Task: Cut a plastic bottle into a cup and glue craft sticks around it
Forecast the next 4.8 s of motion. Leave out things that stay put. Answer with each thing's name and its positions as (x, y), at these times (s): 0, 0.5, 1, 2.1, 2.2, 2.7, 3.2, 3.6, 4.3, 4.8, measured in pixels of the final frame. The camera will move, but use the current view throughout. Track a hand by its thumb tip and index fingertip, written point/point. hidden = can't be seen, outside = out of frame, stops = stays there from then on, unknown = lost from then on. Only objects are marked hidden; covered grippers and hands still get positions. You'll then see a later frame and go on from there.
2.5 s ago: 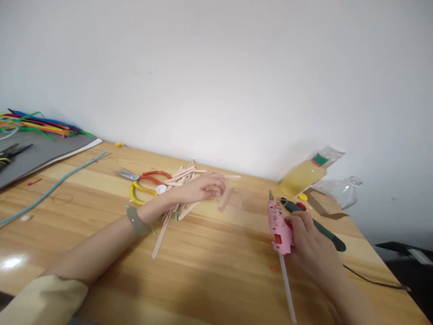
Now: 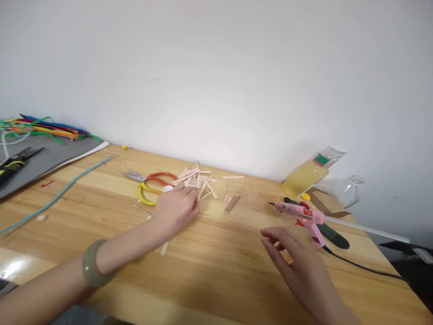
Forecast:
wooden craft stick: (230, 211) (258, 214) (244, 205) (236, 204) (236, 205) (238, 202) stops
left hand: (196, 203)/(194, 207) (216, 193)/(221, 198) (222, 201)/(229, 206) (220, 204)/(226, 208) (222, 206)/(226, 208) (235, 211)/(230, 206) (234, 207)/(230, 205) (231, 209)/(231, 200) stops
right hand: (264, 240)/(260, 234) (272, 212)/(264, 214) (254, 200)/(252, 204) (243, 199)/(245, 203) (243, 199)/(245, 203) (244, 201)/(243, 203) (244, 199)/(243, 201) (244, 199)/(242, 202) (244, 200)/(241, 202) (244, 199)/(241, 198)

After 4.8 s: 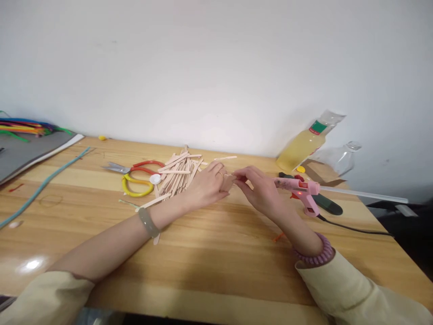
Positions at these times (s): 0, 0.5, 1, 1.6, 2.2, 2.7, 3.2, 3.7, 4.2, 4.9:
clear plastic cup with craft sticks: (229, 182) (228, 184) (229, 182) (228, 182) (211, 149) (217, 163) (225, 179) (219, 181) (221, 180) (226, 187)
wooden craft stick: (229, 181) (229, 183) (230, 183) (229, 183) (203, 152) (209, 164) (217, 178) hidden hidden hidden
left hand: (228, 192)/(225, 179) (223, 191)/(223, 180) (221, 187)/(218, 185) (225, 187)/(220, 190) (207, 169)/(206, 159) unknown
right hand: (237, 178)/(233, 178) (235, 181)/(230, 177) (232, 187)/(233, 189) (230, 186)/(232, 188) (225, 213)/(223, 197) (246, 196)/(242, 191) (244, 205)/(234, 204) (302, 188)/(302, 207) (252, 215)/(256, 228) (238, 224)/(243, 237)

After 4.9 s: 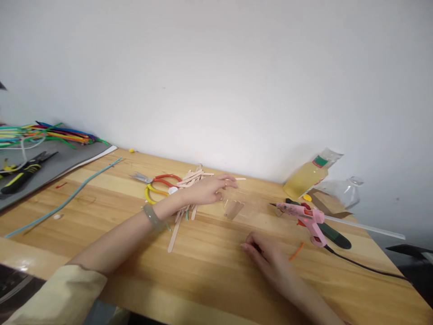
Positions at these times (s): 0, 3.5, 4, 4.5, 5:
pink hot glue gun: (304, 215) hidden (268, 234) (271, 235) (268, 240)
clear plastic cup with craft sticks: (236, 206) (237, 202) (237, 195) (236, 203) (235, 190)
left hand: (217, 192)/(234, 189) (229, 199)/(228, 202) (227, 194)/(227, 198) (228, 199)/(225, 203) (225, 190)/(228, 192)

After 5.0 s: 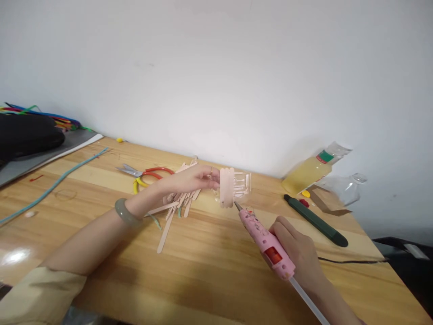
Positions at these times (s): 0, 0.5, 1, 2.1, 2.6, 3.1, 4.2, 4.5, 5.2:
pink hot glue gun: (267, 244) (279, 213) (284, 216) (297, 230) stops
clear plastic cup with craft sticks: (232, 187) (228, 192) (228, 193) (228, 193) (229, 198) (228, 197) (226, 201) stops
wooden craft stick: hidden hidden hidden (248, 204) (233, 205) (232, 203) (227, 205) stops
left hand: (221, 186)/(224, 188) (218, 189)/(215, 195) (206, 169)/(210, 173) (246, 202)/(249, 207) (212, 198)/(229, 195) (215, 207)/(226, 204) (220, 197)/(220, 200) stops
right hand: (270, 239)/(272, 244) (285, 220)/(286, 216) (288, 223)/(288, 216) (253, 205)/(248, 206) (243, 200)/(239, 202) (238, 201)/(233, 204) (234, 201)/(232, 203) (235, 198)/(235, 202) (232, 201)/(233, 200)

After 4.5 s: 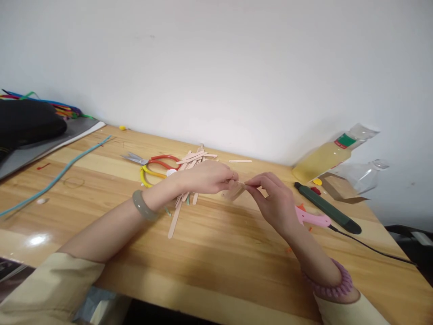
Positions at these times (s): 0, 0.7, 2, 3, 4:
pink hot glue gun: (304, 217) (304, 217) (304, 217) (304, 217) (291, 216)
left hand: (230, 184)/(229, 188) (229, 184)/(228, 188) (227, 193)/(224, 193) (229, 195)/(229, 190) (223, 184)/(231, 161)
right hand: (247, 185)/(247, 190) (243, 188)/(244, 188) (239, 195)/(243, 196) (238, 196)/(240, 198) (260, 189)/(264, 177)

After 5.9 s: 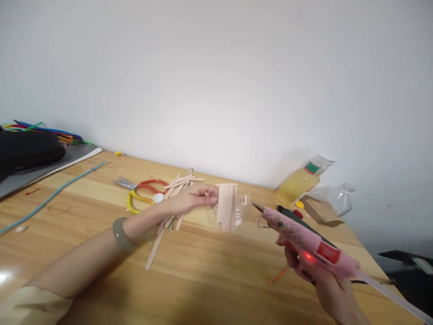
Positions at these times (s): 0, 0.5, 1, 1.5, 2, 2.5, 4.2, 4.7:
pink hot glue gun: (310, 244) (294, 251) (279, 259) (273, 266) (275, 267) (266, 266) (277, 241) (277, 241)
clear plastic cup with craft sticks: (229, 208) (230, 216) (228, 214) (228, 202) (228, 210) (225, 193) (227, 212) (227, 212)
left hand: (220, 201)/(215, 206) (221, 206)/(215, 211) (220, 205)/(215, 210) (217, 195)/(212, 200) (219, 202)/(213, 208) (211, 187)/(210, 190) unknown

